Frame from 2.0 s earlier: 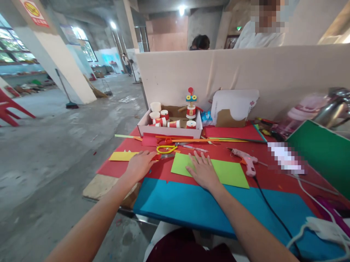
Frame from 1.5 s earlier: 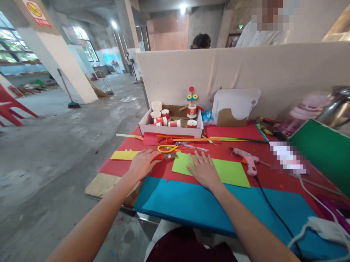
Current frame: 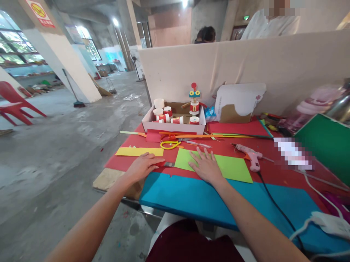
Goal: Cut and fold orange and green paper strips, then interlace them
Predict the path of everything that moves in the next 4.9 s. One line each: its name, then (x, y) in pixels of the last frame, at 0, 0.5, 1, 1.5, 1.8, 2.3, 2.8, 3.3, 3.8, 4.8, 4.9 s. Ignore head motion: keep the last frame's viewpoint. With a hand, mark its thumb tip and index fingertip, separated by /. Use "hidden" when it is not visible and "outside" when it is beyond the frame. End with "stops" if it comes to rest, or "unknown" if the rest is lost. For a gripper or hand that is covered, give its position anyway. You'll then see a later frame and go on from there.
red utility knife: (162, 164) (162, 167) (164, 168) (162, 164) (165, 165) (166, 167) (169, 167) (173, 169) (180, 169) (189, 172) (190, 172)
left hand: (157, 164)/(164, 160) (156, 167)/(163, 163) (156, 169)/(163, 163) (155, 166)/(162, 160) (158, 167)/(166, 161) (160, 168)/(167, 162) (162, 169)/(170, 163) (167, 170)/(174, 165) (173, 172)/(180, 167) (182, 174)/(188, 169) (184, 175)/(189, 169)
right hand: (187, 162)/(190, 151) (187, 162)/(189, 152) (185, 159)/(188, 149) (201, 163)/(198, 154) (200, 164)/(197, 155) (199, 165)/(193, 157) unknown

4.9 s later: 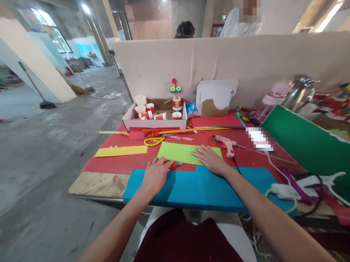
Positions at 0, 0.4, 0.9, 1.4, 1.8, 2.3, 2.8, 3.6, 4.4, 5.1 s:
red utility knife: (174, 164) (178, 164) (165, 163) (167, 163) (173, 163) (178, 165) (183, 166) (190, 167) (176, 162) (126, 142)
light green paper strip: (190, 154) (190, 154) (178, 151) (177, 150) (177, 150) (177, 149) (177, 150) (176, 150) (176, 150) (188, 155)
left hand: (168, 167)/(173, 161) (170, 168)/(175, 161) (157, 166)/(164, 159) (160, 166)/(165, 160) (166, 168)/(172, 161) (172, 169)/(177, 162) (175, 168)/(180, 162) (184, 168)/(189, 163) (168, 164)/(174, 156) (117, 144)/(124, 140)
right hand: (198, 158)/(191, 152) (196, 158)/(190, 152) (184, 156)/(179, 150) (189, 156)/(183, 151) (189, 156)/(183, 151) (190, 155)/(183, 151) (196, 155)/(189, 150) (196, 154)/(189, 150) (194, 156)/(189, 149) (170, 165)/(171, 147)

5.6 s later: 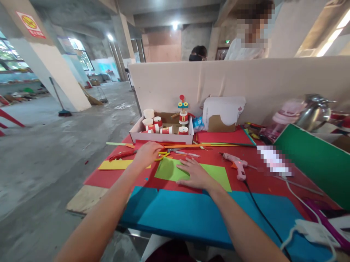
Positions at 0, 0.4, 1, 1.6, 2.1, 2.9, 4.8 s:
clear pink pen: (188, 154) (188, 154) (190, 159) (204, 155) (204, 153) (210, 155) (210, 155)
yellow-handled scissors: (163, 155) (163, 155) (163, 155) (161, 153) (166, 145) (166, 142) (166, 142)
left hand: (158, 149)/(163, 148) (176, 153)/(181, 150) (183, 157)/(187, 156) (162, 145)/(161, 142) (167, 152)/(167, 149) (174, 161)/(177, 157) unknown
right hand: (175, 185)/(175, 166) (194, 157)/(190, 157) (193, 160)/(191, 160) (202, 154)/(200, 152) (201, 153)/(197, 154) (195, 168)/(191, 168) (203, 197)/(193, 197)

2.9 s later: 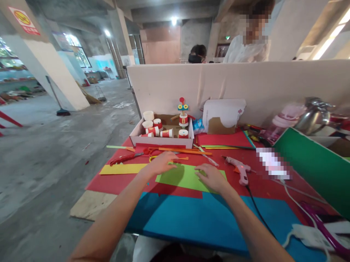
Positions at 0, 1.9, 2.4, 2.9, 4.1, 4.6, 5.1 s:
light green paper strip: (191, 178) hidden (152, 134) (156, 143) (194, 179) stops
light green paper sheet: hidden (178, 208) (206, 163) (222, 139) (219, 141) stops
right hand: (195, 173)/(192, 172) (204, 204)/(194, 203) unknown

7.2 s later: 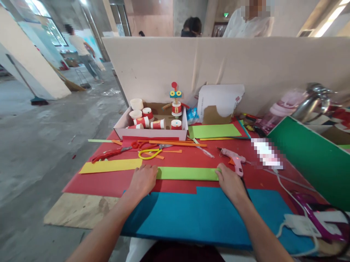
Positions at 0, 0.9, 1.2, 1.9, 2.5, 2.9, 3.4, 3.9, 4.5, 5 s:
left hand: (155, 170)/(155, 173) (153, 171)/(154, 172) (151, 171)/(154, 172) (164, 177)/(180, 173) (160, 175)/(179, 174) (162, 176)/(179, 174) (198, 205)/(197, 177) (167, 202)/(165, 173) (177, 197)/(178, 178) (158, 188)/(160, 177)
right hand: (217, 170)/(217, 174) (217, 170)/(217, 172) (217, 170)/(217, 170) (225, 169)/(220, 161) (179, 204)/(180, 176) (188, 197)/(185, 175) (190, 196)/(186, 177) (190, 197)/(185, 176) (187, 199)/(186, 177) (202, 199)/(206, 174)

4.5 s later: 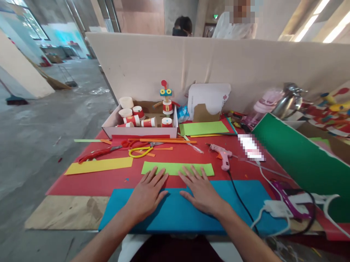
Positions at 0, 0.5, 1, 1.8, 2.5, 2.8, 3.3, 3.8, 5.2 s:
red utility knife: (98, 154) (98, 154) (98, 154) (98, 154) (98, 154) (104, 151) (83, 145) (127, 164) (133, 173)
left hand: (168, 191)/(169, 174) (148, 184)/(150, 174) (147, 182)/(151, 175) (176, 188)/(181, 175) (127, 178)/(132, 168) (99, 156)/(107, 150) (76, 152)/(82, 146) (114, 169)/(124, 163) (115, 181)/(134, 169)
right hand: (177, 192)/(176, 172) (191, 191)/(195, 169) (162, 193)/(163, 174) (177, 196)/(178, 175) (203, 189)/(203, 168) (175, 180)/(173, 162) (164, 180)/(168, 160) (164, 180)/(169, 161) unknown

